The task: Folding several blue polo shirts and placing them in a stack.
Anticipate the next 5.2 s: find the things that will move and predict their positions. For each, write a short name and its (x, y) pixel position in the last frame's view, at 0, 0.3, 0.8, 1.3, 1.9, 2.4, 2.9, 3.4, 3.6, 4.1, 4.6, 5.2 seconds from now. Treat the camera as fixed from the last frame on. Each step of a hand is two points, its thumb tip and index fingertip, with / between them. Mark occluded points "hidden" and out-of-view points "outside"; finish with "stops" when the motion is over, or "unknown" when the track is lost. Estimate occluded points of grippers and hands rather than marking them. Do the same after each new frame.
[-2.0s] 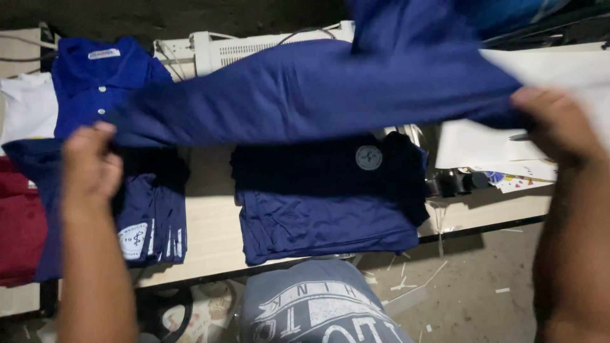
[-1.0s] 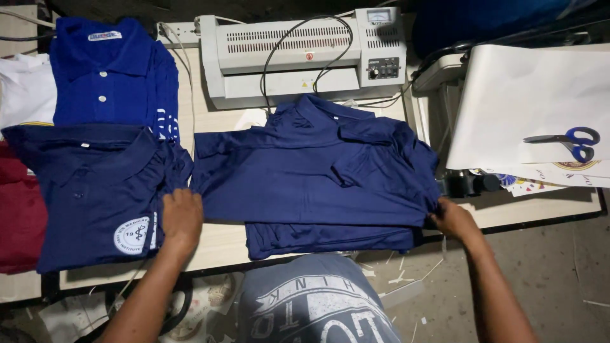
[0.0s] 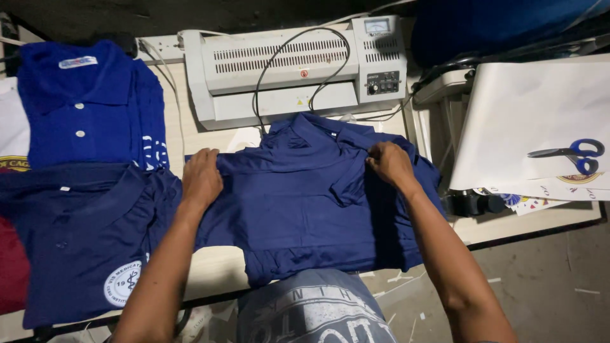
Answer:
navy polo shirt with round logo: (303, 197) (300, 195) (305, 193) (303, 199) (306, 194) (310, 207) (311, 209) (308, 209) (306, 212) (301, 210) (316, 211) (321, 206)
left hand: (217, 170)/(216, 150) (216, 175)/(215, 149) (208, 172)/(207, 157) (198, 161)/(196, 156) (168, 158)/(167, 157) (193, 208)/(195, 209) (203, 216)/(201, 207) (208, 221)/(204, 200) (211, 221)/(206, 208) (192, 224)/(193, 222) (232, 215)/(232, 211) (339, 217)/(339, 199)
right hand: (367, 160)/(373, 152) (367, 156)/(370, 148) (387, 157)/(389, 147) (379, 157)/(383, 144) (444, 168)/(438, 153) (413, 233)/(407, 220) (411, 188)/(415, 176) (418, 167)/(420, 156) (349, 208)/(345, 188) (337, 217)/(335, 211) (403, 188)/(409, 184) (421, 186)/(431, 173)

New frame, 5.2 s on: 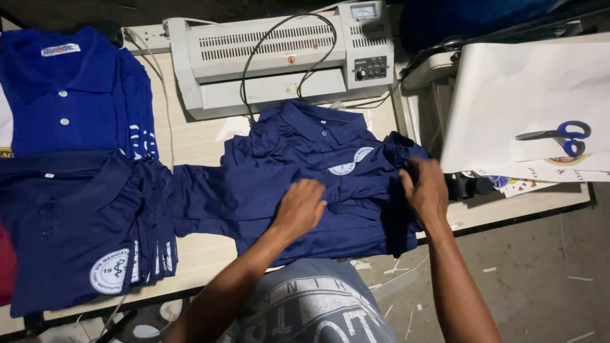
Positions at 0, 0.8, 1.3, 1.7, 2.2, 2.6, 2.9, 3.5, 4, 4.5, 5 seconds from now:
navy polo shirt with round logo: (305, 195) (306, 201) (296, 199) (300, 200) (330, 195) (338, 190) (335, 192) (300, 190) (320, 193) (320, 200) (332, 203)
left hand: (323, 205)/(323, 188) (285, 201)/(273, 175) (199, 213)/(171, 209) (204, 208)/(192, 207) (272, 211)/(258, 195) (273, 201)/(257, 194) (272, 195)/(269, 179) (257, 191)/(238, 161) (289, 196)/(272, 178) (317, 205)/(306, 177) (306, 228)/(288, 214)
right hand: (402, 173)/(412, 160) (379, 185)/(397, 157) (297, 231)/(293, 208) (291, 232)/(288, 214) (323, 196)/(318, 191) (332, 200)/(331, 200) (335, 205)/(338, 197) (328, 201)/(321, 198) (358, 188)/(354, 183) (348, 194)/(340, 190) (366, 182)/(347, 179)

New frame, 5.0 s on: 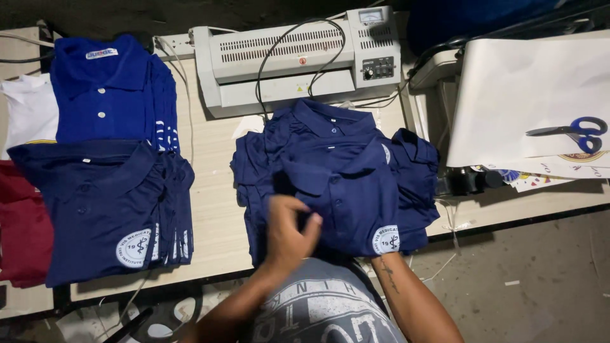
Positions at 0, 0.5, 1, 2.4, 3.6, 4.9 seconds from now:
navy polo shirt with round logo: (341, 200) (314, 185) (314, 193) (104, 204) (94, 220) (94, 220)
left hand: (316, 217)/(299, 203) (294, 183)/(286, 171) (296, 203)/(279, 185) (67, 213)/(61, 201) (120, 239)/(61, 215) (231, 224)/(223, 210)
right hand: (375, 185)/(357, 182) (360, 171)/(339, 174) (341, 200)/(339, 199) (129, 206)/(138, 187) (77, 229)/(62, 206) (308, 234)/(311, 213)

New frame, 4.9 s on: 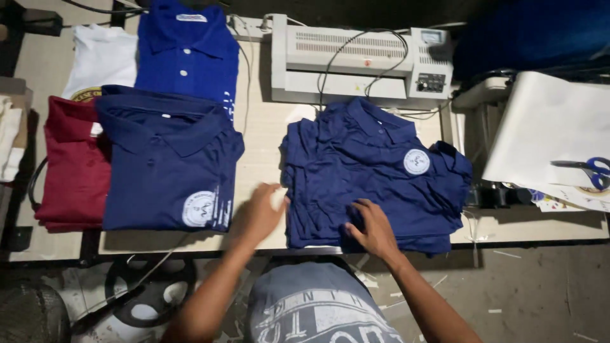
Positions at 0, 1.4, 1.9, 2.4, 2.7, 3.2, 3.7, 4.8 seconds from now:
navy polo shirt with round logo: (370, 181) (384, 175) (382, 166) (441, 129) (523, 87) (394, 132) (394, 156) (351, 129)
left hand: (287, 202)/(280, 188) (320, 205)/(305, 197) (321, 202)/(303, 184) (385, 169)/(367, 130) (390, 153)/(393, 128) (329, 116)/(327, 108) (331, 155)/(342, 138) unknown
right hand: (349, 224)/(354, 205) (336, 137)/(337, 126) (356, 121)/(357, 118) (485, 55)/(477, 60) outside (461, 134)/(478, 109) (457, 144)/(449, 140) (605, 110)/(609, 100)

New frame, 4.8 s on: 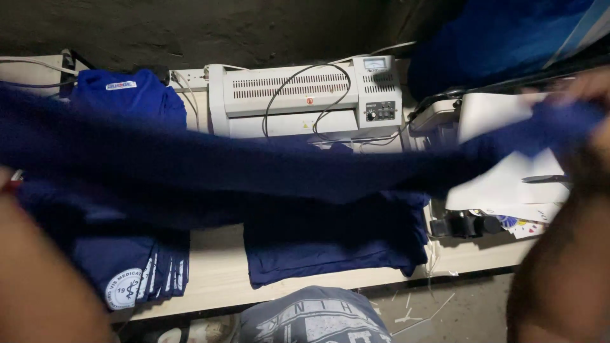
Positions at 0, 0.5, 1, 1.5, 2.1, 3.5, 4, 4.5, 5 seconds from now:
navy polo shirt with round logo: (286, 171) (303, 193) (309, 208) (311, 190) (309, 67) (318, 201) (312, 196) stops
right hand: (535, 137)/(540, 124) (428, 170)/(429, 176) (436, 165)/(438, 172) (457, 160)/(447, 158) (543, 89)/(536, 97) (438, 244)/(443, 231) (380, 168)/(390, 163) (390, 189)/(389, 182) (387, 167)/(388, 158)

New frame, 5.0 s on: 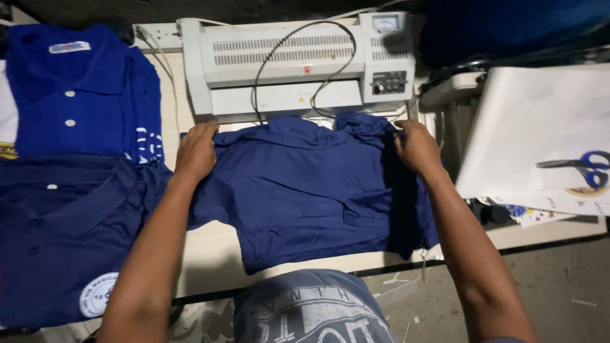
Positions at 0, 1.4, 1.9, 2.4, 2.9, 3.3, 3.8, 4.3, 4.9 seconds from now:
navy polo shirt with round logo: (307, 179) (308, 190) (312, 189) (305, 189) (313, 185) (320, 183) (348, 189) (348, 188) (291, 193)
left hand: (212, 142)/(216, 125) (182, 180)/(184, 176) (200, 161)/(199, 145) (184, 165)/(181, 156) (207, 182)/(187, 182) (210, 178)/(189, 171) (283, 206)/(274, 190) (282, 198)/(264, 191) (252, 202)/(244, 163)
right hand: (396, 139)/(397, 127) (413, 213)/(413, 200) (421, 175)/(419, 160) (408, 172)/(413, 159) (311, 218)/(309, 206) (315, 213)/(313, 205) (328, 188)/(324, 185) (346, 202)/(358, 178) (337, 210)/(337, 189)

